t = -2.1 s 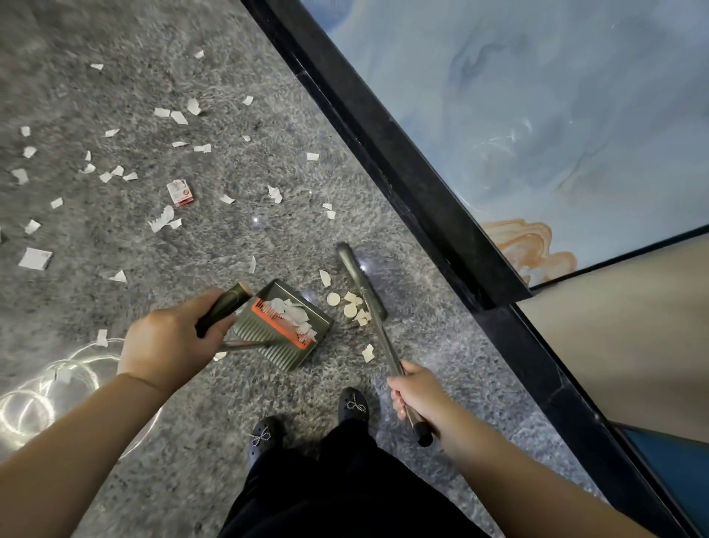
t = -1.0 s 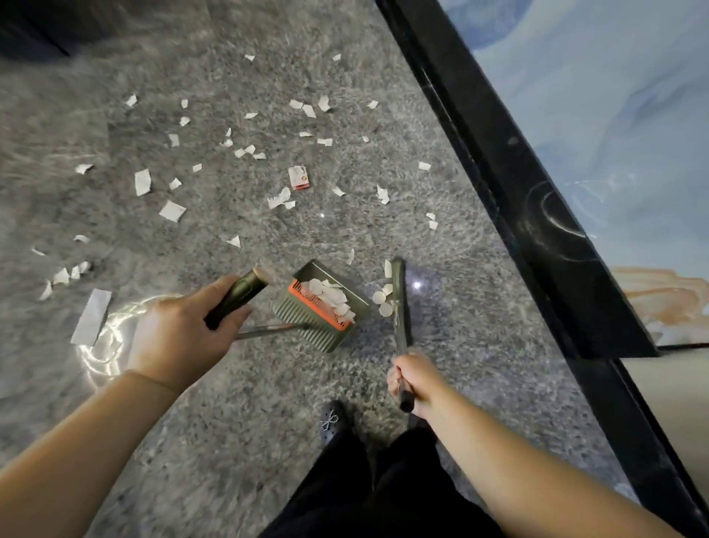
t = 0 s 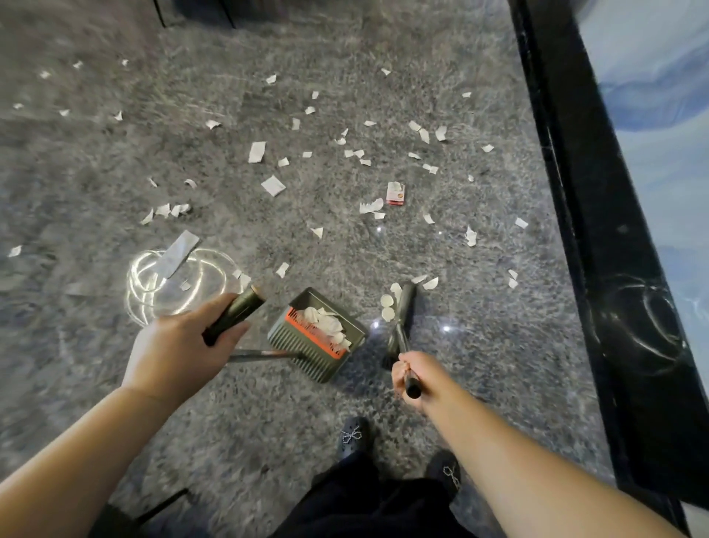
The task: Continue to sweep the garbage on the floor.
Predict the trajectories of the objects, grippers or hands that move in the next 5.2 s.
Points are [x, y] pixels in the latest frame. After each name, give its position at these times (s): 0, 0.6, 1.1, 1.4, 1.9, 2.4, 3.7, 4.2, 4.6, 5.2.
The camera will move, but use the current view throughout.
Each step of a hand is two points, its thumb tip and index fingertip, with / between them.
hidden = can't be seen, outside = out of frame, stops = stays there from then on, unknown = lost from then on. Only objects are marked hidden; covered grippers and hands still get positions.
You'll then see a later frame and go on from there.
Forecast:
green dustpan with orange comb: [317, 335] [273, 345] [262, 367] [253, 374] [300, 331] [384, 277] [473, 227] [452, 222] [451, 213] [544, 202]
broom with metal handle: [401, 336] [394, 337] [367, 379] [361, 361] [389, 309] [444, 257] [562, 243] [491, 240] [520, 220] [619, 239]
left hand: [245, 327]/[239, 296] [207, 355]/[198, 323] [195, 373]/[184, 341] [190, 383]/[181, 353] [239, 351]/[231, 325] [331, 289]/[318, 265] [433, 209]/[420, 192] [414, 211]/[410, 192] [416, 201]/[410, 181] [504, 180]/[494, 159]
right hand: [399, 362]/[400, 358] [425, 406]/[424, 381] [424, 448]/[417, 410] [409, 425]/[403, 391] [425, 352]/[415, 330] [486, 310]/[475, 290] [566, 282]/[562, 281] [503, 286]/[498, 276] [529, 274]/[527, 262] [617, 290]/[609, 282]

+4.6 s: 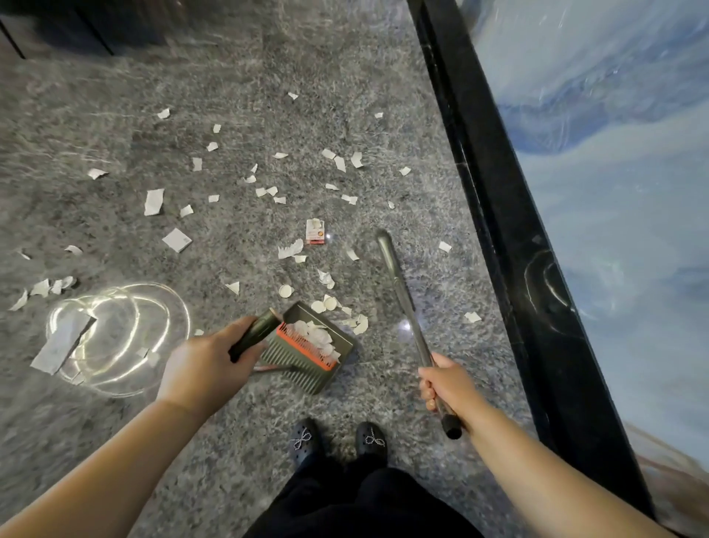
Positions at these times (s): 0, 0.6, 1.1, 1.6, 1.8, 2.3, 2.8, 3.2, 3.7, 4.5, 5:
green dustpan with orange comb: [309, 347] [411, 320] [461, 309] [412, 310] [370, 313] [299, 325] [276, 325] [256, 331] [242, 343] [229, 327] [231, 341]
broom with metal handle: [408, 307] [509, 313] [535, 310] [454, 303] [411, 302] [386, 290] [348, 302] [306, 317] [298, 324] [294, 274] [289, 322]
left hand: [263, 344]/[256, 315] [361, 307]/[350, 276] [402, 303]/[388, 274] [345, 326]/[329, 297] [300, 335]/[281, 305] [247, 325]/[233, 299] [226, 319]/[221, 295] [223, 316]/[219, 292] [216, 317]/[210, 289] [192, 317]/[176, 305] [186, 333]/[168, 314]
right hand: [420, 375]/[421, 353] [512, 374]/[505, 363] [540, 353]/[542, 337] [468, 349]/[463, 331] [432, 344]/[425, 332] [417, 341]/[408, 324] [376, 345]/[371, 331] [343, 352]/[345, 336] [340, 355]/[342, 338] [337, 286]/[323, 287] [342, 336]/[327, 334]

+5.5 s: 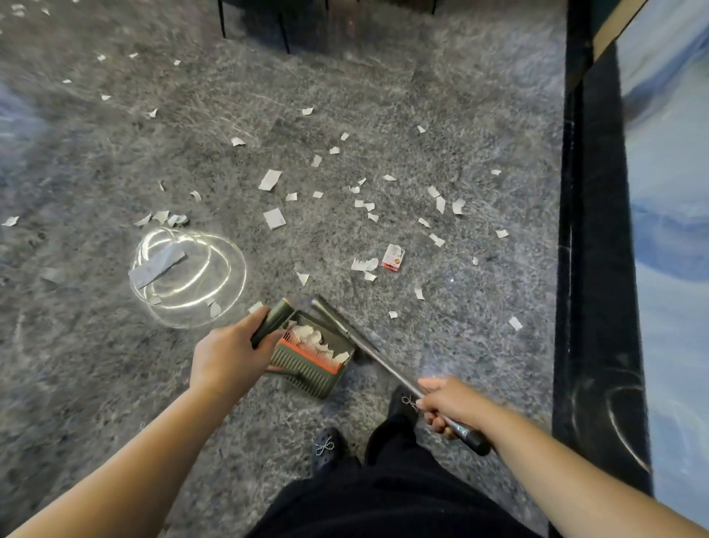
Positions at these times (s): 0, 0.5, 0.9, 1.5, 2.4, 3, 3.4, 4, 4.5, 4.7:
green dustpan with orange comb: [310, 355] [382, 320] [425, 297] [414, 285] [441, 264] [397, 271] [375, 262] [355, 257] stops
broom with metal handle: [368, 348] [486, 334] [584, 311] [565, 293] [495, 242] [460, 255] [419, 264] [388, 275] [383, 283] [381, 283]
small red and white carton: [393, 257] [393, 257] [393, 257] [393, 257] [393, 257] [378, 264] [356, 285] hidden hidden hidden
left hand: [280, 324]/[267, 298] [339, 295]/[325, 268] [379, 266]/[356, 249] [337, 267]/[322, 261] [400, 276]/[391, 252] [348, 260]/[339, 239] [339, 227]/[324, 210] [329, 230]/[316, 213] stops
right hand: [421, 404]/[414, 385] [514, 398]/[506, 381] [587, 364]/[577, 356] [559, 332]/[562, 326] [511, 286]/[499, 276] [484, 283]/[477, 280] [452, 293]/[441, 289] [433, 311]/[427, 310] [429, 316]/[418, 303] [436, 314]/[417, 305]

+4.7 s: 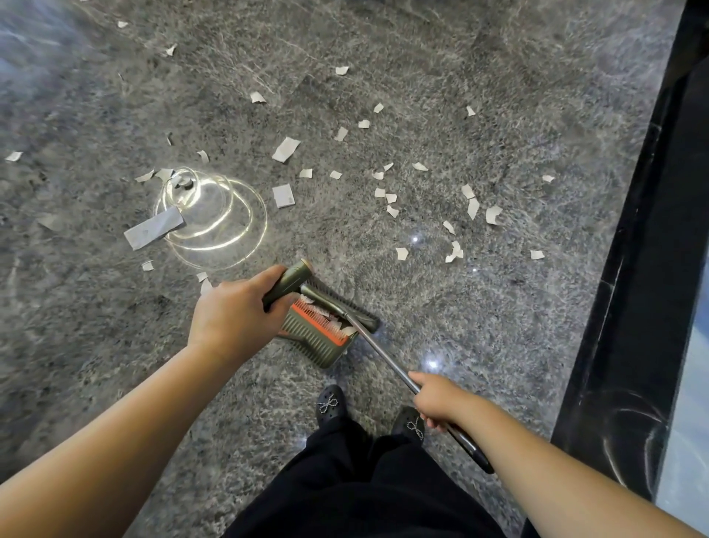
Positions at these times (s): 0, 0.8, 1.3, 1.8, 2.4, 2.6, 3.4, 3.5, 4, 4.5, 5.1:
green dustpan with orange comb: [317, 328] [309, 315] [302, 312] [287, 310] [250, 330] [248, 336] [228, 424] [218, 447] [179, 503] [178, 521] [151, 513]
broom with metal handle: [367, 335] [405, 283] [357, 314] [357, 276] [328, 318] [329, 325] [343, 354] [343, 371] [312, 424] [279, 455] [321, 481]
small red and white carton: hidden [303, 309] [297, 311] [283, 297] hidden hidden [275, 344] [274, 353] [271, 380] [269, 376] [246, 373]
left hand: [295, 291]/[285, 262] [246, 293]/[239, 263] [241, 308]/[227, 284] [201, 322]/[183, 299] [188, 310]/[168, 294] [187, 319]/[172, 300] [114, 437]/[110, 395] [115, 445]/[118, 402] [134, 497]/[154, 443] [143, 493]/[155, 446] [111, 476]/[116, 427]
right hand: [423, 396]/[405, 369] [446, 326]/[436, 315] [423, 352]/[397, 342] [413, 314]/[398, 304] [403, 337]/[379, 341] [415, 352]/[383, 345] [394, 433]/[394, 397] [389, 450]/[392, 415] [340, 493]/[346, 462] outside/[330, 499] outside

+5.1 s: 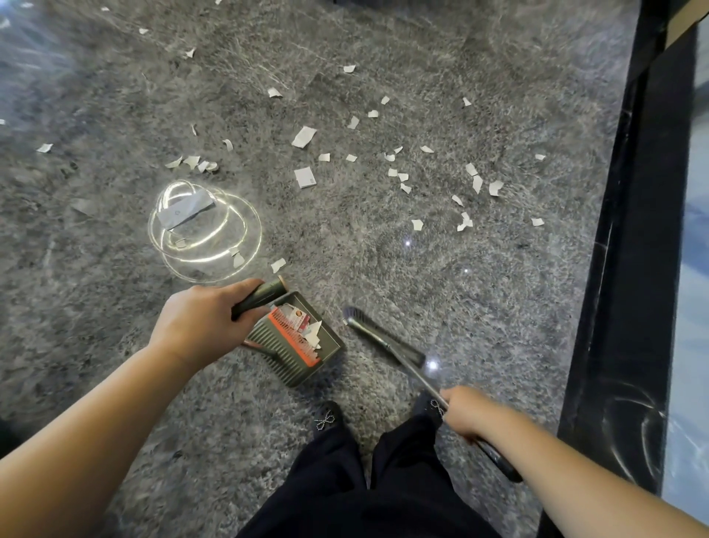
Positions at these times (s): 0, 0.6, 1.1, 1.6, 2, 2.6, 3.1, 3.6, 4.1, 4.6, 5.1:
green dustpan with orange comb: [296, 339] [293, 342] [253, 335] [191, 280] [175, 243] [159, 214] [154, 225] [126, 240] [115, 230] outside outside
broom with metal handle: [401, 358] [373, 357] [348, 302] [303, 235] [264, 192] [230, 219] [230, 214] [209, 240] [202, 210] [129, 178] [64, 146]
small red and white carton: [296, 318] [291, 319] [241, 313] [172, 264] [157, 230] [140, 201] [134, 211] [117, 213] [100, 215] outside outside
left hand: [267, 304]/[262, 275] [256, 315]/[252, 288] [176, 327]/[166, 302] [119, 258]/[111, 246] [128, 212]/[118, 204] [116, 196]/[109, 196] [112, 208]/[103, 202] [89, 210]/[90, 204] [31, 220]/[18, 209] outside outside
right hand: [456, 413]/[443, 403] [423, 414]/[414, 387] [411, 361]/[399, 334] [368, 267]/[356, 266] [327, 200]/[317, 208] [288, 218]/[281, 226] [287, 214]/[281, 222] [261, 234]/[263, 241] [263, 227]/[258, 227] [188, 197]/[191, 189] [121, 157]/[119, 160]

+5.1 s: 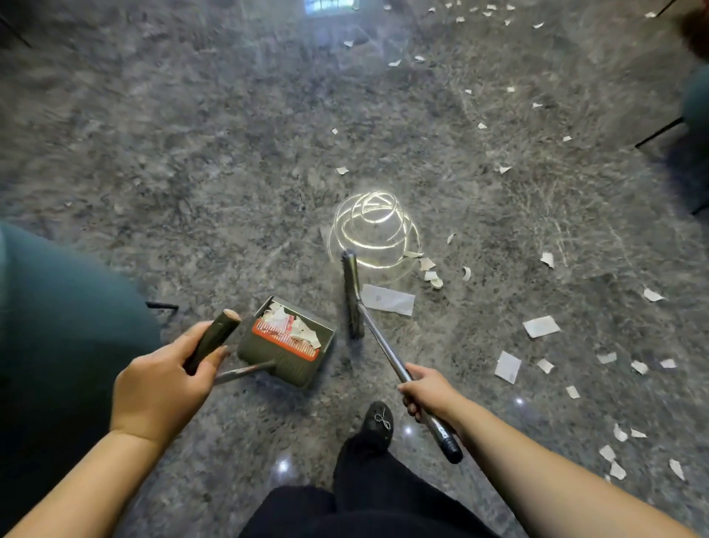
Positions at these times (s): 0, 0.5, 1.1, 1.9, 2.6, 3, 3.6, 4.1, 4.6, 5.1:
green dustpan with orange comb: [287, 343] [316, 295] [391, 290] [362, 196] [395, 149] [433, 151] [432, 119] [360, 43] [292, 10] [287, 10]
broom with metal handle: [370, 324] [388, 301] [494, 346] [429, 220] [449, 200] [514, 240] [517, 193] [412, 105] [348, 61] [340, 49]
small red and white carton: [282, 324] [314, 280] [391, 272] [364, 181] [398, 138] [437, 140] [437, 106] [363, 32] outside [287, 2]
long white paper strip: [388, 300] [388, 300] [483, 336] [523, 304] [523, 304] [523, 304] [523, 304] hidden hidden hidden
left hand: [223, 353]/[217, 325] [252, 293]/[244, 273] [322, 266]/[319, 242] [320, 175]/[322, 154] [364, 123]/[360, 111] [390, 119]/[391, 103] [391, 87]/[391, 72] [327, 26]/[330, 9] outside outside
right hand: [404, 390]/[397, 369] [414, 359]/[411, 342] [512, 408]/[509, 392] [440, 272]/[445, 261] [459, 237]/[456, 230] [523, 287]/[521, 275] [519, 234]/[517, 229] [424, 135]/[428, 138] [367, 86]/[365, 87] [366, 69]/[357, 65]

